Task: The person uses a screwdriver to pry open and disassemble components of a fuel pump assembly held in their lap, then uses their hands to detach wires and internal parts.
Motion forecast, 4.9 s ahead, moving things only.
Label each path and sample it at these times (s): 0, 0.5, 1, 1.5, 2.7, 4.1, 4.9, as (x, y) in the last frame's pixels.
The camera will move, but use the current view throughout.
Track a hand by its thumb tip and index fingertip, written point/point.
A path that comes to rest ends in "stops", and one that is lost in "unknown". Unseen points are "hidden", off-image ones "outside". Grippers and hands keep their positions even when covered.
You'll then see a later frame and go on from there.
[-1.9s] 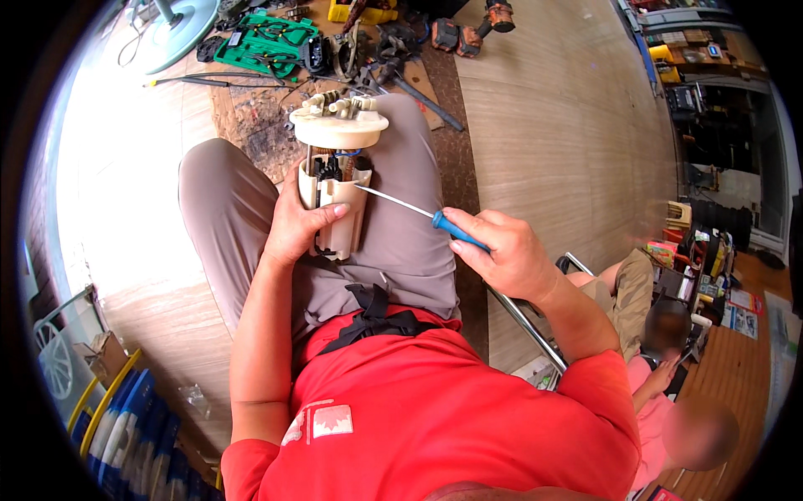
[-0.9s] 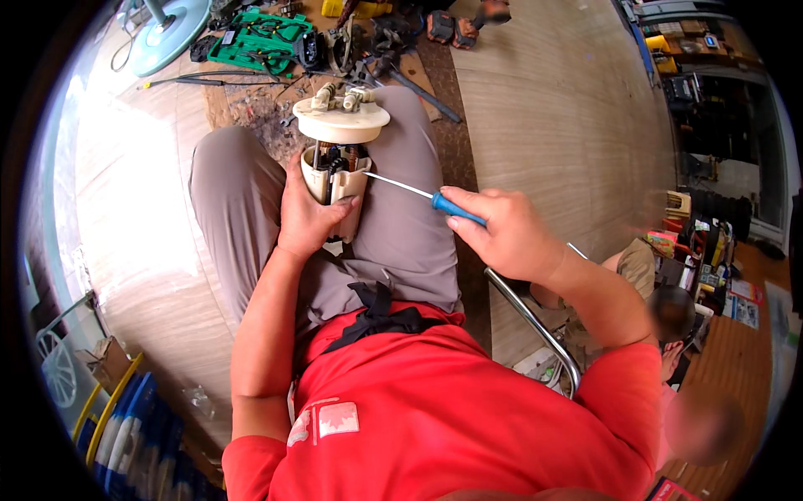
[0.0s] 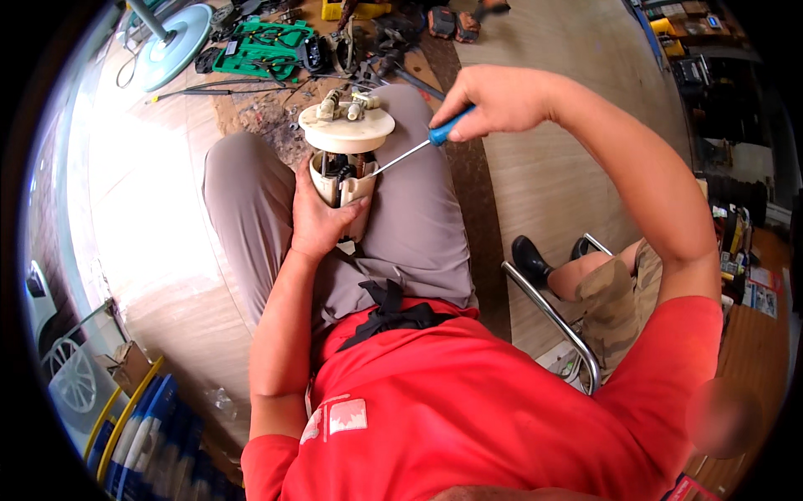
cream plastic fuel pump assembly: (344, 162) (343, 162) (342, 163) (340, 164) (329, 165) (326, 165) (314, 159)
blue-handled screwdriver: (430, 140) (416, 136) (432, 152) (425, 143) (426, 183) (433, 204) (377, 172)
left hand: (363, 200)/(311, 153) (363, 200)/(312, 152) (361, 202)/(311, 154) (359, 202)/(310, 155) (352, 195)/(301, 160) (327, 199)/(318, 157) (339, 199)/(307, 153)
right hand: (457, 137)/(439, 127) (443, 130)/(428, 123) (458, 156)/(438, 143) (451, 142)/(431, 132) (449, 198)/(438, 178) (455, 231)/(452, 196) (386, 204)/(377, 176)

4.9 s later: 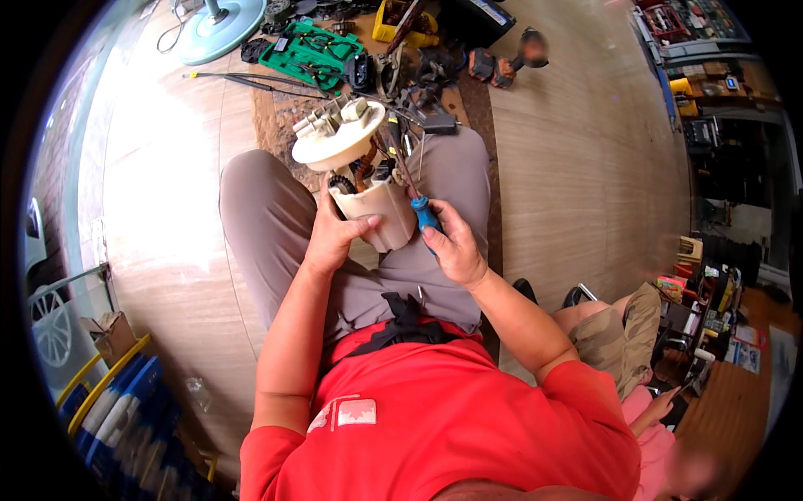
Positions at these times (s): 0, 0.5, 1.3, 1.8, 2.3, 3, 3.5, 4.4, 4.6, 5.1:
cream plastic fuel pump assembly: (359, 175) (342, 171) (352, 170) (355, 167) (358, 166) (380, 167) (385, 166) (404, 172) (403, 171) (389, 161)
blue-handled screwdriver: (417, 199) (430, 227) (443, 226) (443, 223) (445, 215) (452, 219) (465, 209) (469, 197) (465, 191) (455, 176)
left hand: (379, 218)/(349, 168) (371, 207)/(315, 167) (384, 209)/(325, 167) (388, 206)/(327, 166) (390, 202)/(330, 164) (396, 216)/(335, 164) (393, 219)/(340, 164) (395, 221)/(350, 162) (396, 218)/(351, 159) (394, 212)/(345, 155)
right hand: (421, 230)/(414, 202) (449, 253)/(448, 226) (467, 255)/(457, 227) (468, 252)/(455, 224) (470, 247)/(458, 219) (484, 243)/(468, 216) (499, 222)/(479, 201) (504, 204)/(481, 186) (500, 193)/(475, 177) (484, 178)/(470, 162)

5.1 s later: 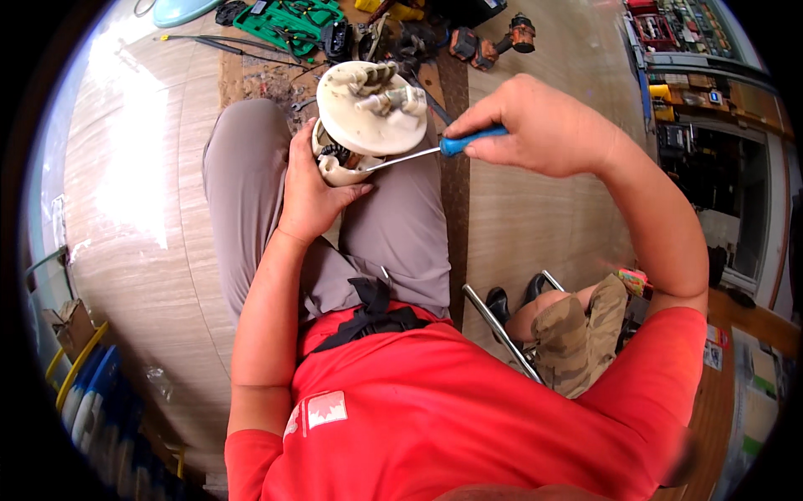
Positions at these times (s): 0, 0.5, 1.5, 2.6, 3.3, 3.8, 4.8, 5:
cream plastic fuel pump assembly: (363, 130) (331, 120) (336, 120) (338, 120) (344, 121) (340, 122) (338, 117) (358, 126)
blue-handled screwdriver: (440, 149) (430, 142) (391, 213) (423, 191) (430, 193) (426, 194) (424, 180) (438, 202)
left hand: (364, 186)/(315, 121) (350, 157)/(300, 115) (356, 152)/(307, 115) (358, 151)/(303, 110) (362, 158)/(306, 108) (364, 161)/(305, 110) (360, 152)/(308, 109) (364, 173)/(319, 116)
right hand: (474, 153)/(458, 135) (470, 161)/(449, 133) (403, 242)/(399, 203) (436, 225)/(427, 188) (447, 227)/(437, 192) (442, 227)/(432, 194) (446, 214)/(431, 181) (455, 232)/(448, 197)

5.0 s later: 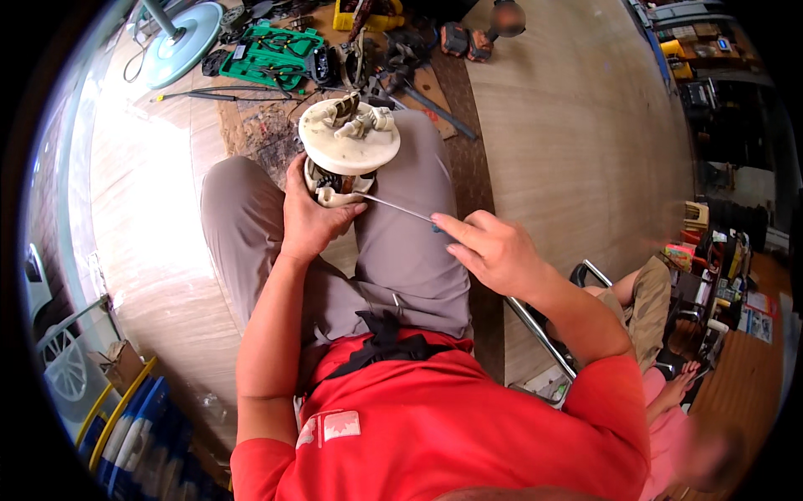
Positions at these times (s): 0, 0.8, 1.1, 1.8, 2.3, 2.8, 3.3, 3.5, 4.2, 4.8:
cream plastic fuel pump assembly: (345, 155) (321, 154) (317, 151) (332, 153) (332, 153) (338, 154) (343, 149) (345, 148) (353, 154) (349, 149)
blue-handled screwdriver: (432, 222) (453, 217) (443, 199) (432, 178) (425, 172) (412, 176) (416, 171) (420, 178) (420, 182) (410, 177)
left hand: (359, 201)/(306, 153) (318, 193)/(298, 143) (324, 196)/(290, 140) (347, 201)/(304, 138) (350, 204)/(301, 141) (356, 210)/(304, 146) (360, 208)/(308, 145) (361, 208)/(308, 145) (366, 215)/(311, 149) (367, 207)/(314, 149)
right hand: (456, 249)/(439, 215) (494, 246)/(486, 215) (486, 232)/(475, 201) (479, 197)/(459, 170) (472, 183)/(451, 159) (452, 180)/(433, 161) (450, 168)/(439, 158) (450, 179)/(441, 171) (450, 181)/(442, 174) (437, 175)/(429, 166)

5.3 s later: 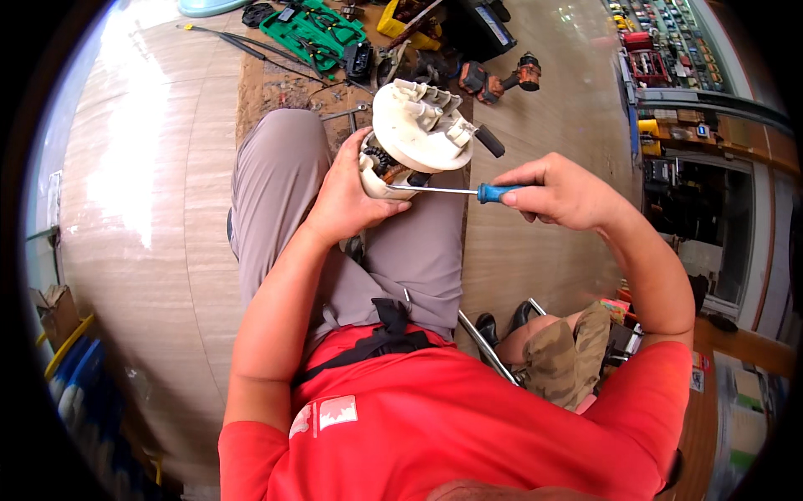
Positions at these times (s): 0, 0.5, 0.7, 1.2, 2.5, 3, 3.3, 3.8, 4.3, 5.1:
cream plastic fuel pump assembly: (410, 147) (413, 157) (418, 161) (416, 154) (404, 151) (404, 149) (401, 149) (394, 149) (383, 151) (393, 148)
blue-handled screwdriver: (476, 192) (477, 201) (477, 198) (465, 196) (465, 195) (468, 177) (465, 182) (462, 182) (454, 190) (449, 182)
left hand: (405, 205)/(370, 131) (403, 222)/(368, 135) (406, 223)/(370, 138) (412, 214)/(370, 136) (405, 208)/(361, 134) (396, 213)/(365, 132) (395, 211)/(363, 132) (395, 206)/(365, 133) (391, 201)/(358, 135) (398, 200)/(362, 132)
right hand: (505, 199)/(494, 194) (505, 210)/(495, 200) (505, 205)/(495, 191) (498, 204)/(491, 189) (491, 204)/(481, 189) (496, 182)/(478, 171) (493, 187)/(472, 170) (489, 187)/(467, 169) (481, 198)/(462, 181) (475, 191)/(455, 171)

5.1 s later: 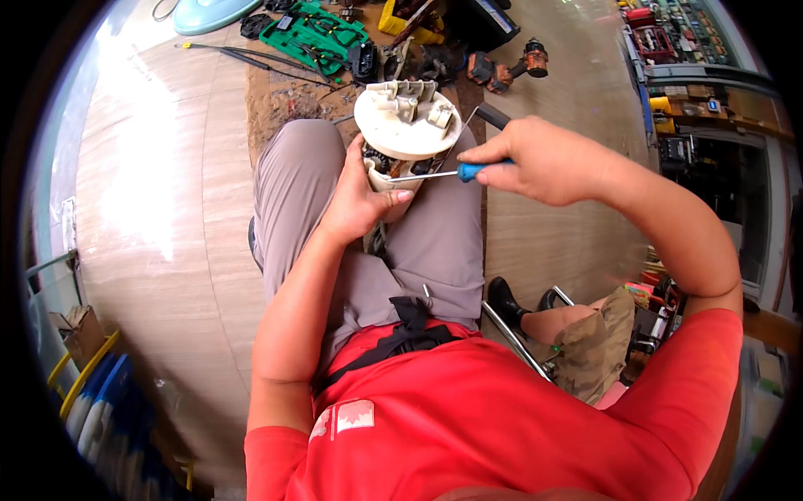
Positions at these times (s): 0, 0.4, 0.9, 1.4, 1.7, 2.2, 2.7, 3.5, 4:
cream plastic fuel pump assembly: (401, 144) (415, 146) (396, 141) (382, 137) (381, 143) (378, 137) stops
blue-handled screwdriver: (458, 173) (472, 191) (451, 189) (442, 185) (428, 181) (424, 176) (426, 178) (410, 136) (422, 164)
left hand: (412, 195)/(370, 130) (413, 205)/(377, 134) (397, 196)/(373, 126) (384, 169)/(372, 125) (368, 151)/(360, 66) (348, 109)/(393, 72) (348, 99)/(390, 62) (351, 99)/(397, 67) (346, 96)/(391, 59)
right hand: (485, 179)/(463, 161) (495, 203)/(474, 183) (478, 204)/(465, 188) (471, 199)/(452, 179) (457, 193)/(442, 180) (457, 196)/(457, 187) (461, 200)/(453, 182) (427, 133)/(452, 127) (480, 174)/(474, 169)

